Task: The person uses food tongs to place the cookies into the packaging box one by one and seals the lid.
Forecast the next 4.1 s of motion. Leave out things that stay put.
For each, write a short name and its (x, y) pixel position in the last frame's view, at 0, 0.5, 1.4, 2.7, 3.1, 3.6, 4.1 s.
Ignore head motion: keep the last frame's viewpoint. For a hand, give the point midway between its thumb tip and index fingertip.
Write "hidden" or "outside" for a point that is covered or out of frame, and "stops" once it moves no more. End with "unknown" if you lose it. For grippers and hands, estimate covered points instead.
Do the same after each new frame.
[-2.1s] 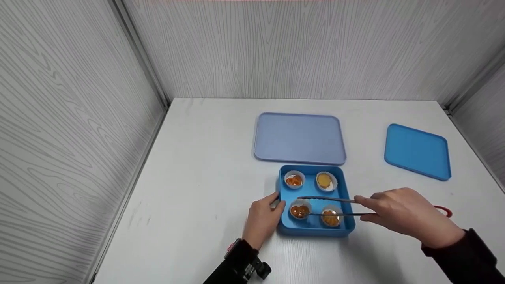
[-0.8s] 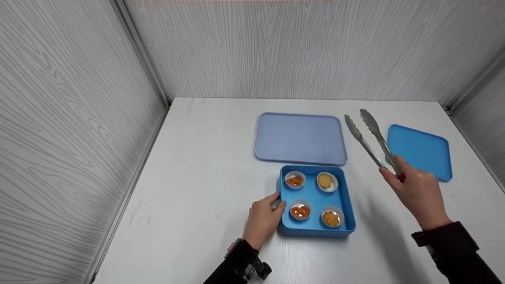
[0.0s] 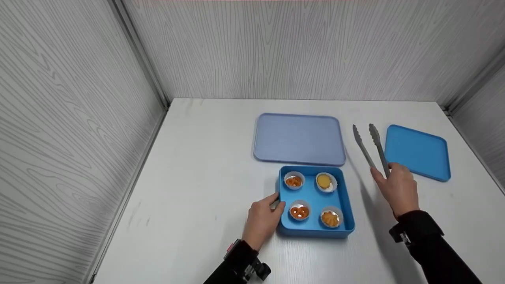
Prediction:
metal tongs with red handles: (380, 169) (376, 176) (376, 184) stops
blue box lid: (417, 153) (417, 153) (417, 153) (418, 154) (418, 159) (422, 160) (429, 152)
right hand: (378, 165) (372, 175) (373, 172) (410, 174) (414, 180) (422, 176) (437, 153)

